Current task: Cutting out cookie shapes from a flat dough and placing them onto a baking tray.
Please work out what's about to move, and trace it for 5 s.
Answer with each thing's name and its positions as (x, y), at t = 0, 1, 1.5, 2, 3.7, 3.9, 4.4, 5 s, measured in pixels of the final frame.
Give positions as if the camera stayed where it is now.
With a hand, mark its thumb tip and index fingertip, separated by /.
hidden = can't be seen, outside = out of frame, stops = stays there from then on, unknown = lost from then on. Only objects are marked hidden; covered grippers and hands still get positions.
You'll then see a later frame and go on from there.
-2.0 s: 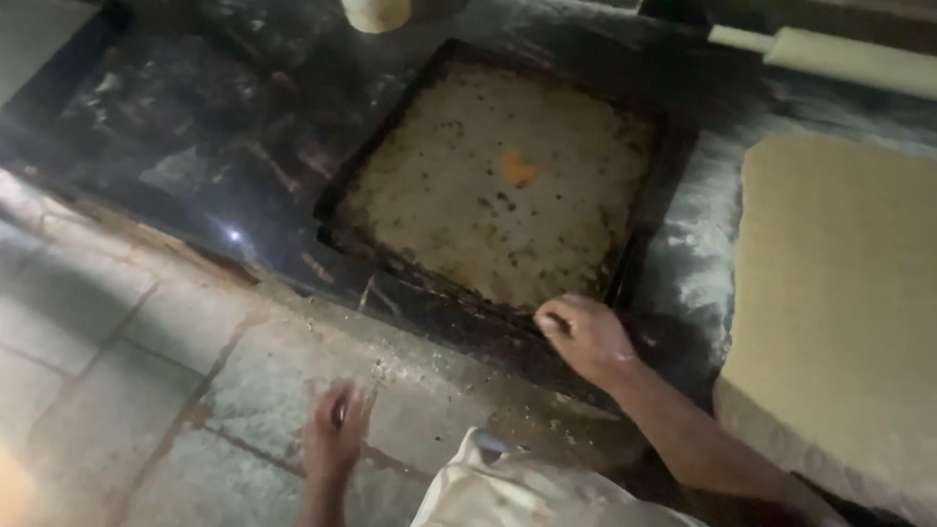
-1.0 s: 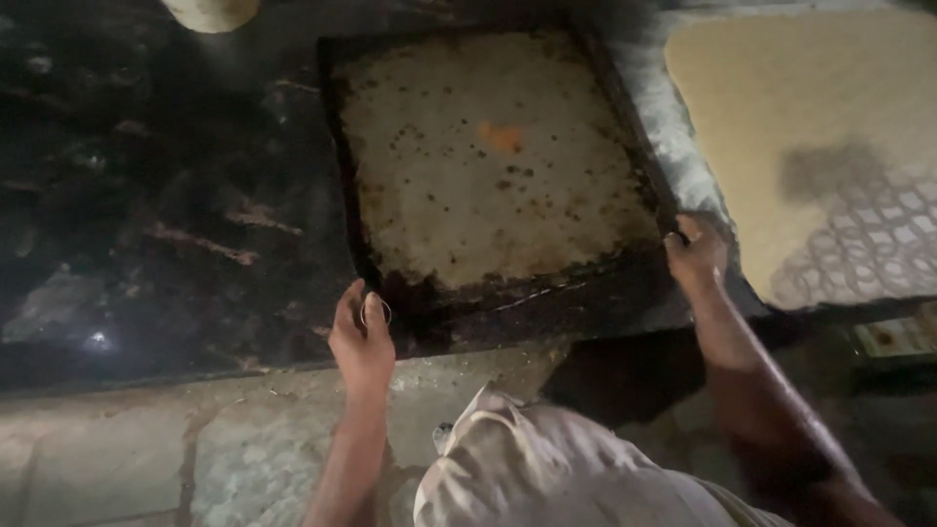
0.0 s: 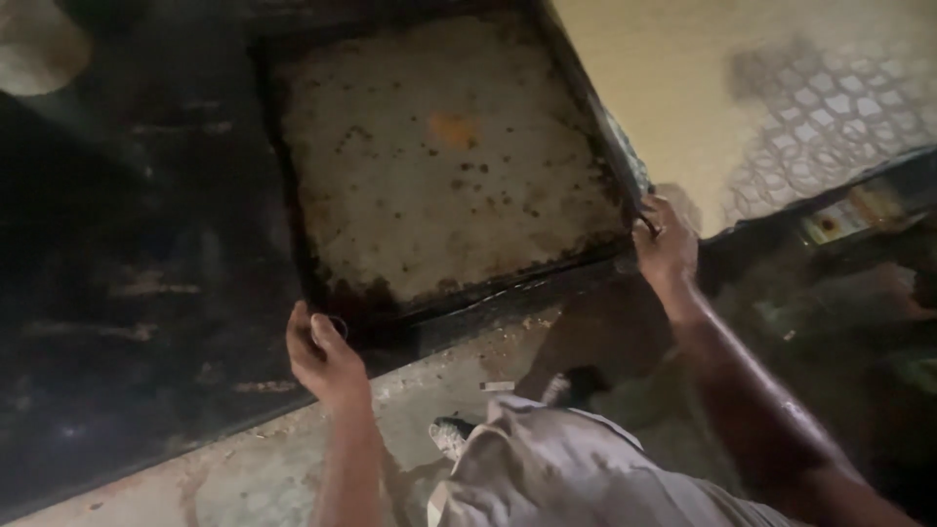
dark square baking tray: (447, 161) (373, 187) (373, 187) (373, 187) (373, 187) (373, 187) (373, 187) (335, 200)
yellow-handled metal dough scraper: hidden hidden hidden outside hidden (699, 120) (569, 160) (386, 202)
round metal cookie cutter: (331, 329) (668, 291) (684, 242) (571, 305) (598, 387) (560, 432) (476, 455) (398, 365)
left hand: (316, 317)/(299, 308) (683, 280)/(680, 280) (690, 225)/(687, 230) (572, 291)/(570, 290) (607, 369)/(608, 370) (573, 416)/(565, 414) (485, 448)/(468, 435) (401, 357)/(380, 342)
right hand: (639, 224)/(650, 196) (764, 276)/(755, 266) (872, 176)/(864, 166) (915, 50)/outside unknown

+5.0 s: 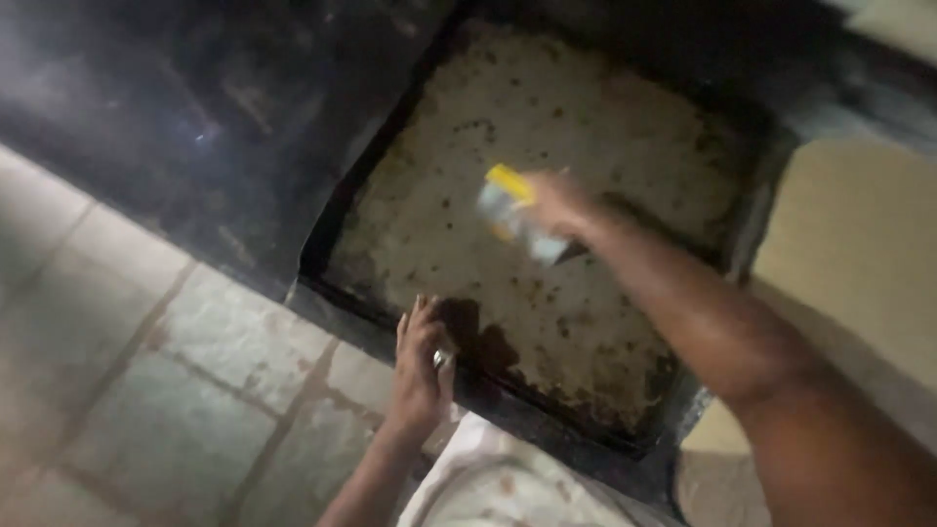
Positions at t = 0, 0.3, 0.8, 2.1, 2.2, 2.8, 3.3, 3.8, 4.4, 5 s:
dark square baking tray: (542, 220) (501, 207) (496, 190) (520, 183) (525, 186) (543, 195) (548, 191) (538, 192) (549, 190) (547, 193)
yellow-handled metal dough scraper: (521, 214) (654, 147) (627, 158) (558, 247) (584, 229) (530, 132) (470, 48) (682, 170) (680, 307) (508, 221)
round metal cookie cutter: (441, 357) (402, 329) (405, 314) (409, 312) (409, 314) (410, 307) (418, 302) (408, 300) (408, 298) (418, 318)
left hand: (446, 352)/(441, 328) (431, 342)/(429, 306) (434, 326)/(437, 300) (438, 321)/(441, 292) (434, 325)/(439, 299) (426, 319)/(432, 294) (437, 326)/(441, 294) (436, 319)/(438, 283) (444, 315)/(443, 282) (453, 322)/(450, 291)
right hand: (514, 220)/(516, 196) (627, 144)/(635, 132) (605, 172)/(619, 155) (568, 254)/(579, 247) (589, 235)/(606, 229) (536, 158)/(554, 147) (486, 71)/(501, 54) (617, 180)/(636, 172) (656, 289)/(668, 292) (504, 212)/(526, 205)

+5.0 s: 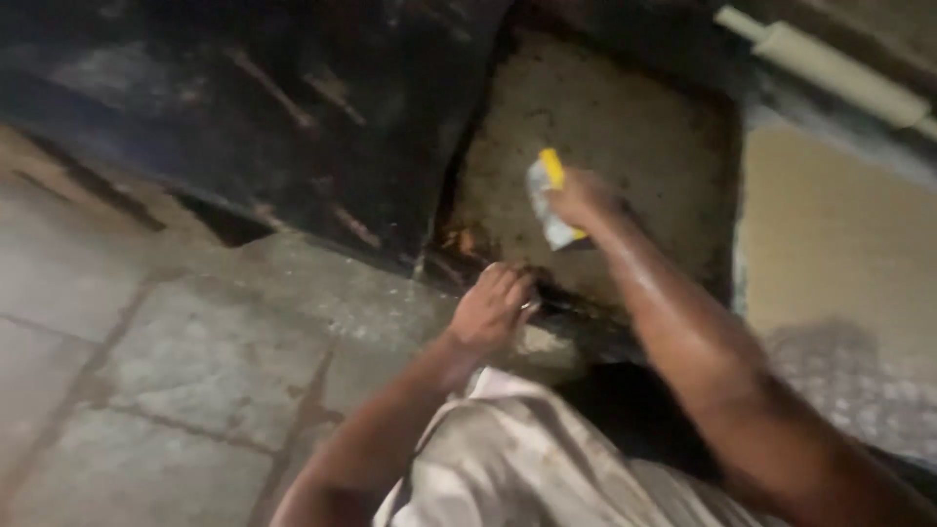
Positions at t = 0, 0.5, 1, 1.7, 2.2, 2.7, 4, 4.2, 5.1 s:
dark square baking tray: (593, 168) (648, 126) (648, 126) (654, 127) (612, 128) (562, 200) hidden outside (571, 89)
yellow-handled metal dough scraper: (555, 199) (800, 311) (816, 315) (854, 312) (795, 295) (716, 254) (335, 430) (399, 366) (648, 291)
round metal cookie cutter: (529, 302) (435, 136) (511, 114) stops
left hand: (526, 306)/(523, 274) (404, 133)/(395, 129) (569, 194)/(553, 174) (588, 257)/(579, 236) (576, 239)/(509, 225) (434, 271)/(379, 231) unknown
right hand: (548, 191)/(566, 183) (771, 291)/(775, 299) (763, 295)/(758, 301) (793, 295)/(787, 295) (754, 279)/(775, 282) (693, 251)/(693, 217) (333, 401)/(353, 396) (409, 335)/(410, 336) (632, 276)/(615, 282)

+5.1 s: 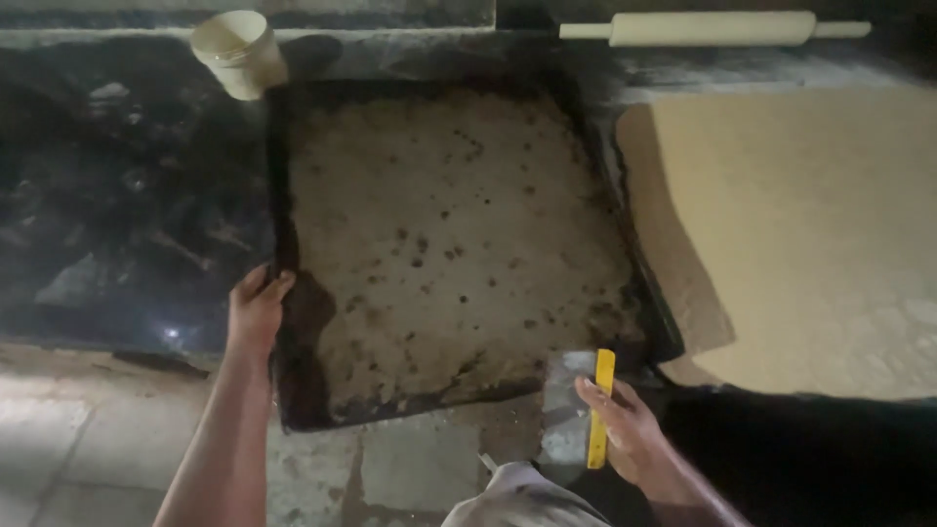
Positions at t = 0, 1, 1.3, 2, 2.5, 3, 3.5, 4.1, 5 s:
dark square baking tray: (454, 246) (461, 213) (461, 213) (461, 213) (548, 264) (547, 249) (553, 249) (528, 284) (528, 284)
yellow-handled metal dough scraper: (578, 407) (394, 210) (374, 320) stops
round metal cookie cutter: (258, 250) (258, 250) (315, 298) (442, 340) (759, 328) (692, 315) (820, 357) (768, 375) (743, 411)
left hand: (288, 274)/(283, 273) (332, 275)/(303, 233) (309, 281)/(272, 241) (412, 330)/(395, 252) (396, 321)/(372, 275) (365, 327)/(348, 294) (508, 353)/(481, 315) (551, 359)/(541, 315) (623, 381)/(621, 345)
right hand: (585, 381)/(583, 384) (415, 211)/(421, 202) (366, 222)/(376, 197) (448, 361)/(457, 327) (748, 336)/(778, 323) (710, 313)/(715, 299) (861, 344)/(823, 338) (788, 383)/(786, 372) (765, 433)/(753, 415)

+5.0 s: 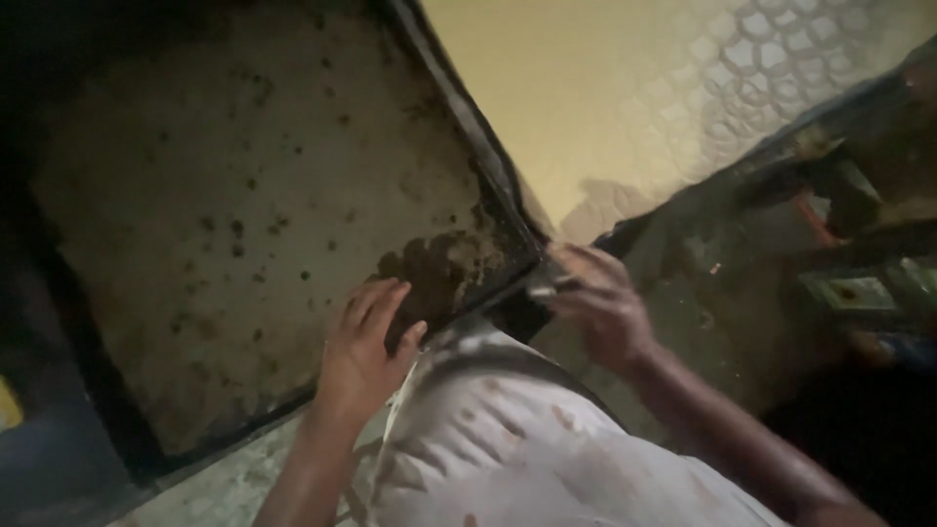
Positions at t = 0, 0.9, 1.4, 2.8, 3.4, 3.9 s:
round metal cookie cutter: (546, 280) (557, 237) (525, 223) (671, 163) (680, 166) (676, 176)
left hand: (419, 320)/(402, 280) (424, 307)/(410, 273) (437, 278)/(426, 250) (566, 264)/(558, 251) (586, 278)/(588, 266) (534, 263)/(516, 250)
right hand: (567, 297)/(553, 288) (580, 241)/(559, 229) (545, 238)/(549, 223) (697, 170)/(687, 143) (708, 171)/(694, 150) (704, 179)/(692, 159)

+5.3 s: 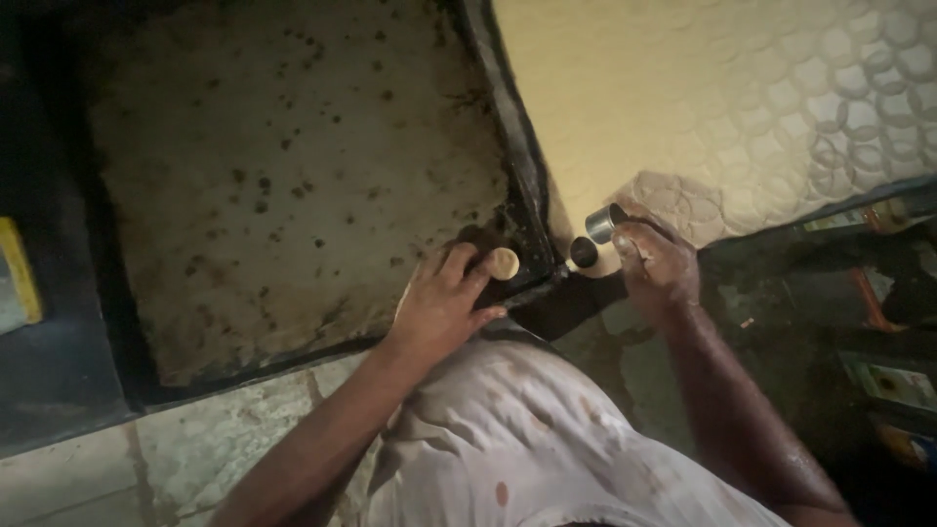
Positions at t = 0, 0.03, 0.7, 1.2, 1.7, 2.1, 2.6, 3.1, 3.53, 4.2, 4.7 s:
round metal cookie cutter: (605, 222) (604, 222) (588, 210) (582, 230) (622, 209) (656, 205) (596, 203) (614, 199) (478, 269) (606, 164) (619, 180)
round dough cookie: hidden hidden hidden (549, 233) (450, 273) (440, 284) stops
round dough cookie: hidden hidden hidden hidden hidden hidden hidden (603, 206) (543, 231) (427, 279) (444, 285)
left hand: (501, 317)/(490, 256) (501, 317)/(490, 256) (443, 259)/(422, 217) (466, 258)/(457, 224) (472, 295)/(478, 240) (467, 294)/(465, 246) (444, 268)/(436, 231) (421, 274)/(409, 239) (423, 285)/(436, 242) (419, 285)/(426, 256) (407, 273)/(405, 241)
right hand: (624, 243)/(620, 228) (623, 242)/(619, 228) (599, 227)/(584, 211) (599, 234)/(592, 230) (638, 227)/(642, 215) (675, 217)/(683, 204) (612, 220)/(607, 212) (626, 197)/(627, 191) (499, 271)/(498, 278) (624, 177)/(616, 167) (636, 179)/(627, 173)

